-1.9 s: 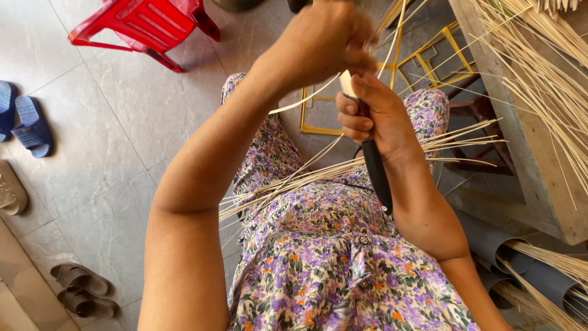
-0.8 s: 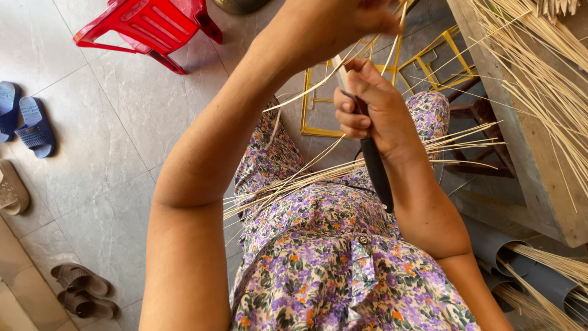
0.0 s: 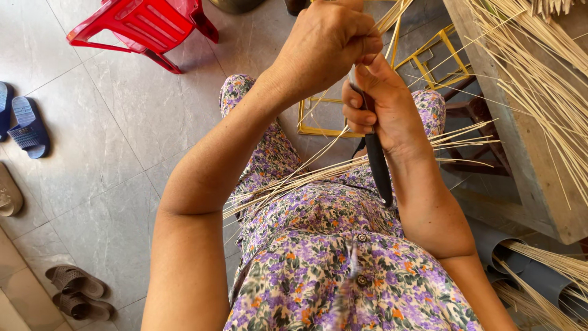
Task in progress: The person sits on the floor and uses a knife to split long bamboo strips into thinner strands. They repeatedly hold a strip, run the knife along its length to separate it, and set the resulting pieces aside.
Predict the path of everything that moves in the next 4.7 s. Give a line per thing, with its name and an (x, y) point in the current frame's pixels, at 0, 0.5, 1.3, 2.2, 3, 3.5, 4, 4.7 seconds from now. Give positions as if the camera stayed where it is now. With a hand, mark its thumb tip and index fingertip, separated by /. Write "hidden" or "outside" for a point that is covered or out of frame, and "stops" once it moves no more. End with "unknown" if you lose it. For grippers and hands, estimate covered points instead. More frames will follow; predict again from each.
black-handled knife: (371, 134) (356, 141) (363, 137) (379, 121) (376, 136) (376, 168) (426, 152) (446, 145)
long bamboo strip with split ends: (377, 37) (384, 38) (345, 38) (381, 92) (400, 89) (392, 80) (433, 91) (381, 69)
right hand: (362, 64)/(354, 62) (340, 82)/(336, 85) (350, 81)/(345, 78) (359, 110)/(387, 82) (360, 124)/(383, 103) (361, 124)/(369, 94) (426, 97)/(435, 72) (452, 116)/(452, 94)

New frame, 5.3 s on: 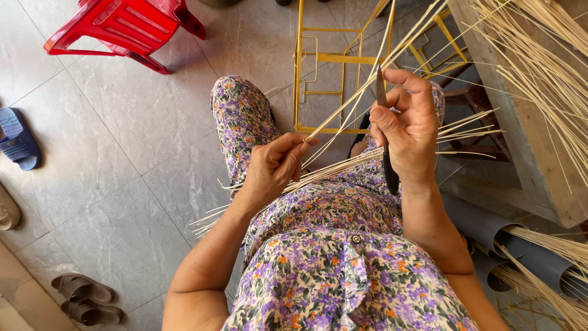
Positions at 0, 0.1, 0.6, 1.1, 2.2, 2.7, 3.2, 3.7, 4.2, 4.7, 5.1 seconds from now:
black-handled knife: (386, 133) (386, 134) (517, 125) (435, 153) (494, 162) (506, 167) (528, 188) (477, 157) (374, 167) (458, 166) (497, 169)
long bamboo strip with split ends: (381, 70) (381, 68) (375, 68) (440, 92) (391, 67) (440, 113) (423, 132) (409, 135) (407, 104) (434, 120) (471, 129)
left hand: (306, 145)/(316, 144) (306, 146)/(316, 144) (299, 144)/(310, 144) (345, 147)/(350, 138) (313, 111)/(317, 110) (289, 126)/(294, 124) (284, 158)/(283, 150) (283, 156)/(278, 156) (301, 160)/(301, 169) (307, 173)/(302, 174) (300, 177)/(289, 169)
right hand: (373, 109)/(388, 79) (374, 107)/(387, 81) (575, 85)/(551, 95) (425, 127)/(420, 115) (481, 126)/(469, 132) (552, 121)/(537, 123) (562, 139)/(553, 137) (466, 122)/(458, 127) (351, 148)/(343, 145) (462, 129)/(458, 135) (525, 129)/(515, 138)

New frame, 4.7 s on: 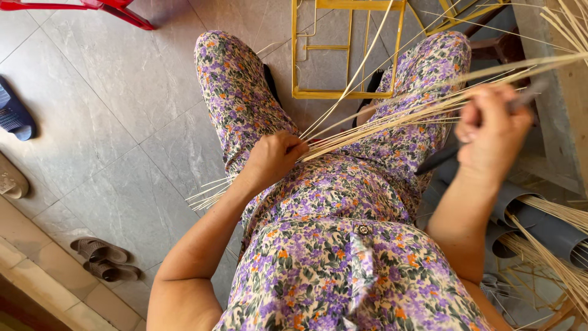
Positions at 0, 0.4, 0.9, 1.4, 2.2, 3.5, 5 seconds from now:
black-handled knife: (473, 136) (518, 138) (449, 109) (400, 97) (380, 148) (363, 152) (358, 148)
long bamboo strip with split ends: (450, 83) (492, 92) (445, 66) (368, 72) (223, 91) (249, 163) (244, 167)
left hand: (305, 147)/(300, 148) (298, 152)/(286, 143) (303, 112)/(300, 107) (318, 143)/(322, 143) (281, 87)/(280, 83) (329, 98)/(335, 77) (328, 99)/(336, 78)
right hand: (482, 93)/(476, 101) (558, 92)/(544, 103) (455, 62)/(445, 72) (381, 54)/(379, 65) (381, 131)/(374, 76) (377, 110)/(361, 69) (372, 101)/(358, 71)

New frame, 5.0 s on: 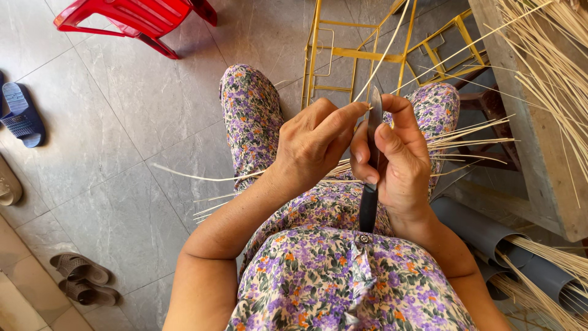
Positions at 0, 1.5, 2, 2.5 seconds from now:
black-handled knife: (372, 164) (322, 182) (357, 144) (346, 157)
long bamboo strip with split ends: (271, 170) (300, 103) (343, 64) (333, 58)
left hand: (350, 121)/(361, 104) (389, 16)/(377, 18) (347, 63)/(343, 59) unknown
right hand: (388, 125)/(377, 101) (289, 132)/(277, 131) (345, 85)/(327, 71) (320, 99)/(312, 94)

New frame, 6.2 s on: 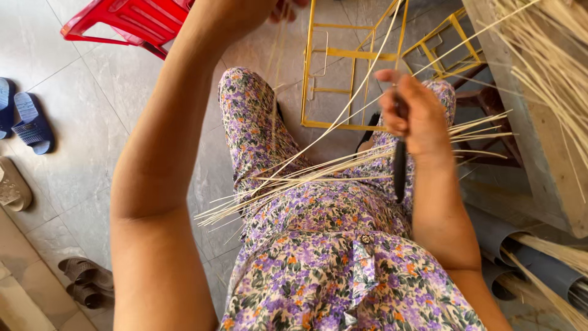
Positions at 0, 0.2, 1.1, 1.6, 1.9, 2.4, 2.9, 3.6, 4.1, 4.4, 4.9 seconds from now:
black-handled knife: (401, 138) (467, 138) (403, 170) (416, 169) (418, 162) (427, 157) (464, 129) (480, 118) (383, 141) (388, 155) (397, 133)
long bamboo strip with split ends: hidden (271, 50) (369, 169) hidden hidden hidden hidden hidden hidden hidden hidden
long pale bamboo strip: (418, 72) (418, 72) (418, 72) (426, 74) (399, 47) (359, 35) (469, 82) (347, 107) (197, 165) (175, 177) (205, 126)
right hand: (407, 77)/(379, 77) (470, 100)/(454, 94) (380, 153)/(384, 145) (389, 148)/(389, 144) (394, 134)/(391, 129) (436, 115)/(412, 114) (494, 86)/(474, 75) (486, 74)/(469, 76) (377, 101)/(363, 117) (402, 98)/(369, 98) (416, 119)/(381, 91)

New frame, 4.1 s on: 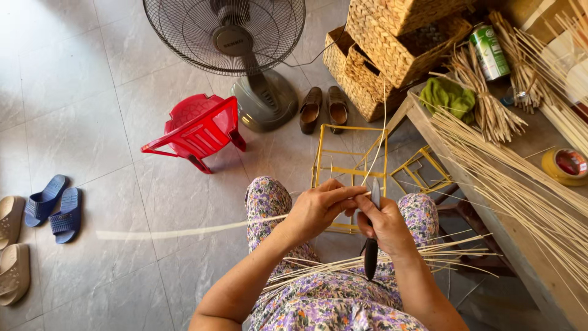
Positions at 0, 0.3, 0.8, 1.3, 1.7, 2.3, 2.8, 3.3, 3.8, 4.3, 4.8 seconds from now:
black-handled knife: (373, 228) (378, 241) (380, 218) (365, 230) (371, 235) (371, 239) (370, 240) (368, 239) (366, 235) (363, 230) (373, 230)
long pale bamboo strip: (239, 223) (231, 225) (258, 194) (270, 193) (279, 191) (280, 187) (279, 186) (276, 185) (268, 185) (267, 185) (270, 196)
left hand: (351, 204)/(364, 186) (335, 197)/(344, 184) (331, 194)/(338, 186) (338, 197)/(344, 190) (339, 202)/(343, 198) (341, 204)/(344, 201) (341, 206)/(344, 203) (343, 205)/(341, 202) (344, 204)/(343, 201) stops
right hand: (365, 196)/(356, 209) (384, 196)/(361, 196) (391, 207)/(367, 189) (374, 227)/(359, 190) (384, 228)/(356, 197) (386, 234)/(365, 203) (385, 235)/(362, 205) (383, 235)/(365, 207) (380, 232)/(363, 206) (375, 224)/(364, 206) (386, 223)/(369, 196)

